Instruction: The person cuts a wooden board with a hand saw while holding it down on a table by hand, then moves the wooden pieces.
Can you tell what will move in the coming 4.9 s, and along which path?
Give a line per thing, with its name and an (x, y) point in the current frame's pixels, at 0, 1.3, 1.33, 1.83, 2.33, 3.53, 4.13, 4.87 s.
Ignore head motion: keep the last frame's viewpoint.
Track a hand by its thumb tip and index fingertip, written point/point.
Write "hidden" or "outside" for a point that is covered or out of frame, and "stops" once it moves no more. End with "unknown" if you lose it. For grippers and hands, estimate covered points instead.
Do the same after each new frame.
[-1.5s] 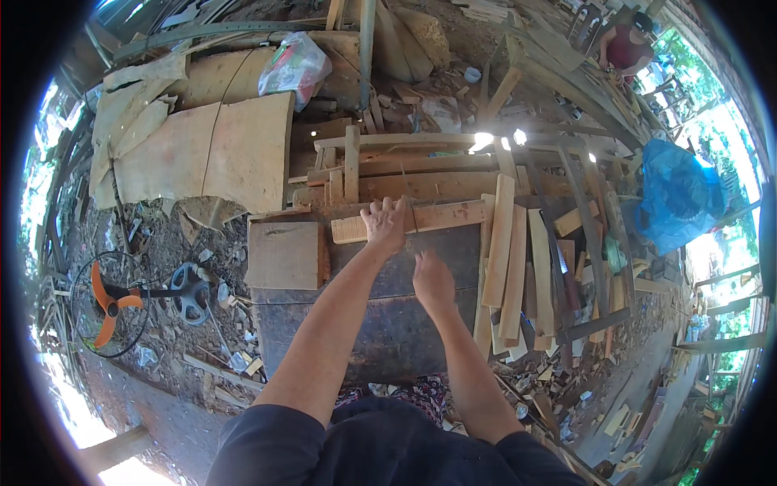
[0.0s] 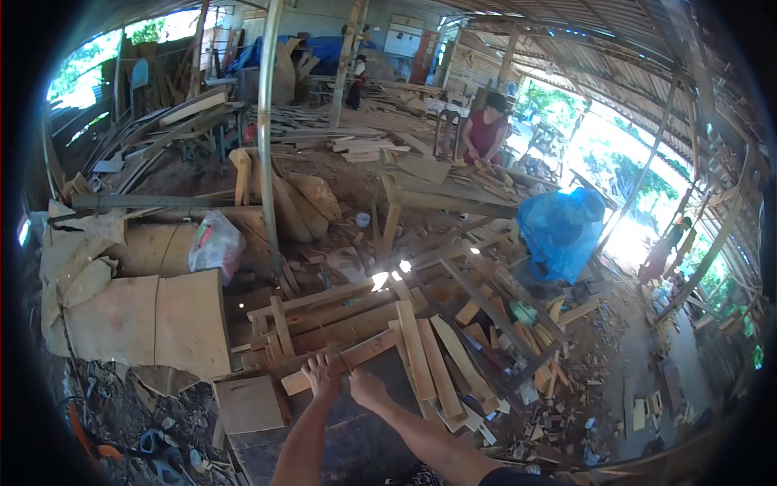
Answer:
thin-bladed hand saw: (339, 356) (348, 382) (349, 384) (345, 378) (339, 375) (332, 375) (325, 365) (332, 368)
short light wooden board: (340, 361) (341, 379) stops
left hand: (332, 377)/(326, 359) (327, 392)/(314, 373) (331, 395)/(318, 376) (401, 400)/(402, 392) (642, 485)/(650, 469) (547, 432)/(537, 428) (582, 472)/outside (537, 412)/(568, 442)
right hand: (351, 381)/(354, 378) (357, 403)/(358, 405) (360, 404)/(361, 407) (366, 412)/(368, 412) (366, 402)/(371, 404) (365, 401)/(369, 400) (343, 392)/(343, 396) (360, 403)/(360, 403)

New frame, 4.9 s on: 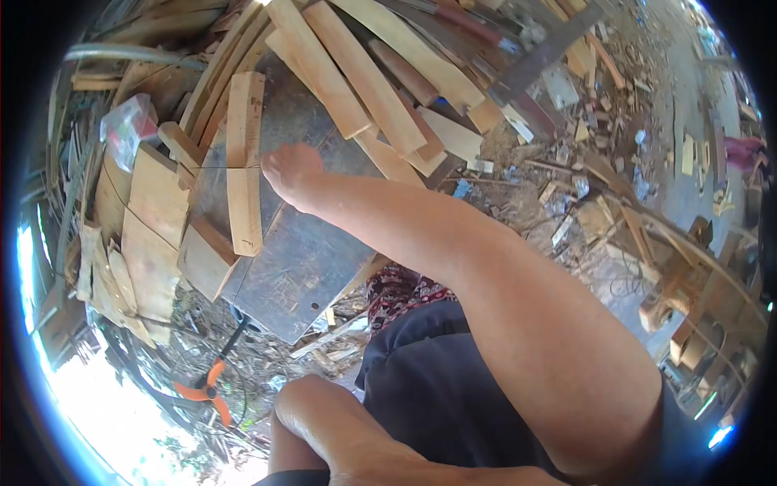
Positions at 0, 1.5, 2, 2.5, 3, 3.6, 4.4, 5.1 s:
thin-bladed hand saw: (228, 168) (247, 166) (248, 167) (248, 166) (247, 165) (244, 171) (247, 166) (242, 142)
short light wooden board: (244, 163) (244, 163) (244, 163) (244, 163) (244, 163) (244, 163) (266, 164) (271, 143)
left hand: outside (465, 388)/(568, 341) unknown
right hand: (291, 182)/(293, 182) (287, 174)/(297, 167) (295, 172)/(306, 164) (295, 170)/(308, 160) (294, 172)/(304, 162) (294, 177)/(308, 167) (301, 175)/(312, 167) (289, 174)/(302, 169)

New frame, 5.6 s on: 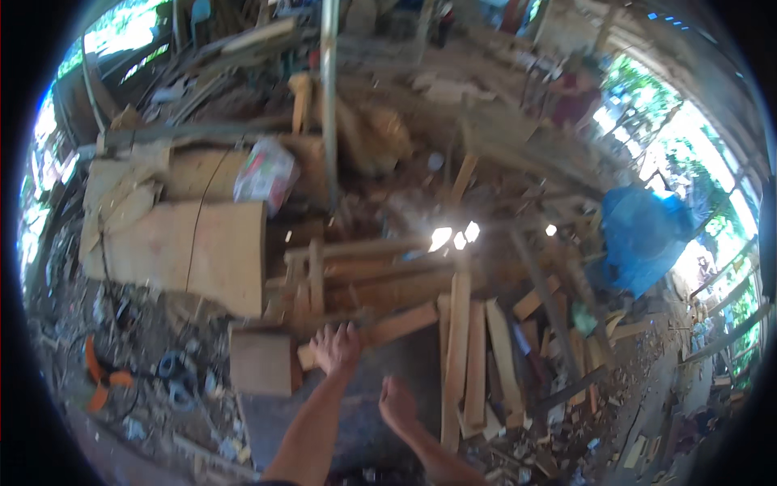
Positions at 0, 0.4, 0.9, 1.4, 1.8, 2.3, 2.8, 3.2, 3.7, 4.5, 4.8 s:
thin-bladed hand saw: (374, 345) (369, 337) (357, 315) (368, 319) (375, 288) (354, 316) (361, 310) stops
short light wooden board: (369, 337) (370, 340) (366, 335) (375, 333) (350, 325) (350, 325) (350, 325) (350, 325) (350, 325) (366, 328) (363, 328)
left hand: (349, 327)/(344, 329) (350, 330)/(346, 337) (346, 328)/(341, 333) (364, 339)/(353, 335) (539, 210)/(513, 118) (383, 400)/(381, 396) (353, 446)/(348, 446) (371, 452)/(367, 447) (346, 448)/(344, 444) (351, 332)/(343, 326) (355, 326)/(348, 326)
right hand: (385, 382)/(388, 385) (385, 381)/(389, 383) (372, 360)/(377, 360) (379, 364)/(384, 364) (388, 351)/(389, 342) (365, 359)/(370, 351) (373, 355)/(376, 345) (374, 355)/(378, 351) (381, 358)/(386, 357) (376, 359)/(383, 358) (371, 357)/(378, 358)

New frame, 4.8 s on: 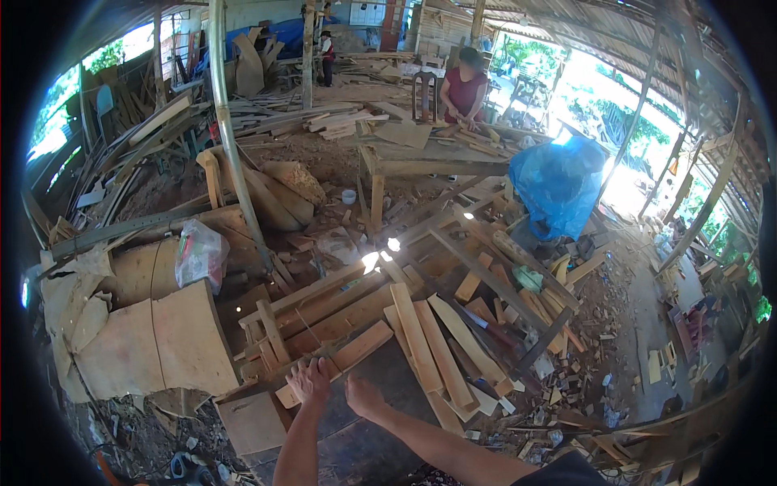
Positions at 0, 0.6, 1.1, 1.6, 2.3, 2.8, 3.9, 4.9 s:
thin-bladed hand saw: (324, 347) (323, 349) (330, 357) (332, 363) (330, 353) (333, 363) (323, 347) (329, 347)
right hand: (347, 382)/(354, 381) (350, 387)/(355, 387) (354, 392)/(360, 395) (358, 402)/(365, 404) (348, 385)/(353, 386) (359, 397)/(365, 398) (351, 385)/(356, 386) (355, 384)/(360, 384)

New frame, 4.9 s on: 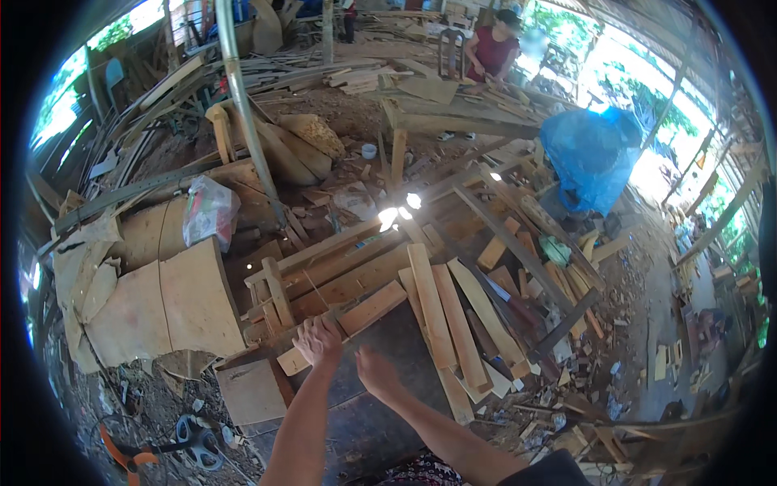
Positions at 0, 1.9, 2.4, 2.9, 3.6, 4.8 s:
thin-bladed hand saw: (331, 313) (328, 347) (328, 312) (339, 316) (347, 330) (344, 343)
short light wooden board: (342, 327) (314, 325) (340, 324) (345, 325) (340, 320) (337, 327)
left hand: (324, 320)/(322, 322) (293, 319)/(287, 324) (320, 318)/(318, 325) (321, 320)/(314, 323) (308, 323)/(304, 326) (317, 320)/(314, 327)
right hand: (358, 355)/(363, 355) (351, 375)/(351, 374) (358, 356)/(363, 355) (357, 350)/(360, 349) (360, 367)/(363, 365) (369, 379)/(375, 379)

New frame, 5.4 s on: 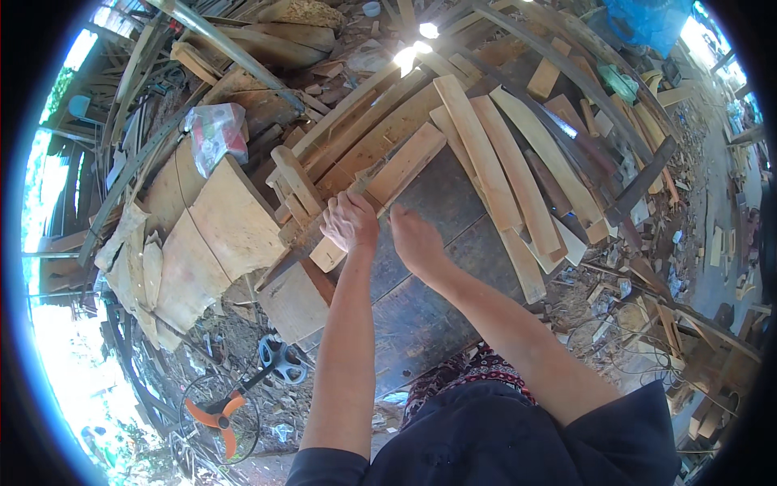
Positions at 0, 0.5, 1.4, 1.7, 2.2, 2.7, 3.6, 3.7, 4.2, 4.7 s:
thin-bladed hand saw: (363, 186) (365, 197) (372, 209) (356, 176) (357, 186) (361, 195) (372, 202) (381, 208) (370, 195) (361, 178)
right hand: (396, 225)/(403, 223) (402, 236)/(411, 234) (406, 245)/(414, 241) (394, 221)/(402, 218) (400, 230)/(410, 228) (404, 237)/(412, 234) (412, 241)/(422, 240) (420, 250)/(430, 247) (414, 240)/(424, 237) (407, 225)/(419, 224)

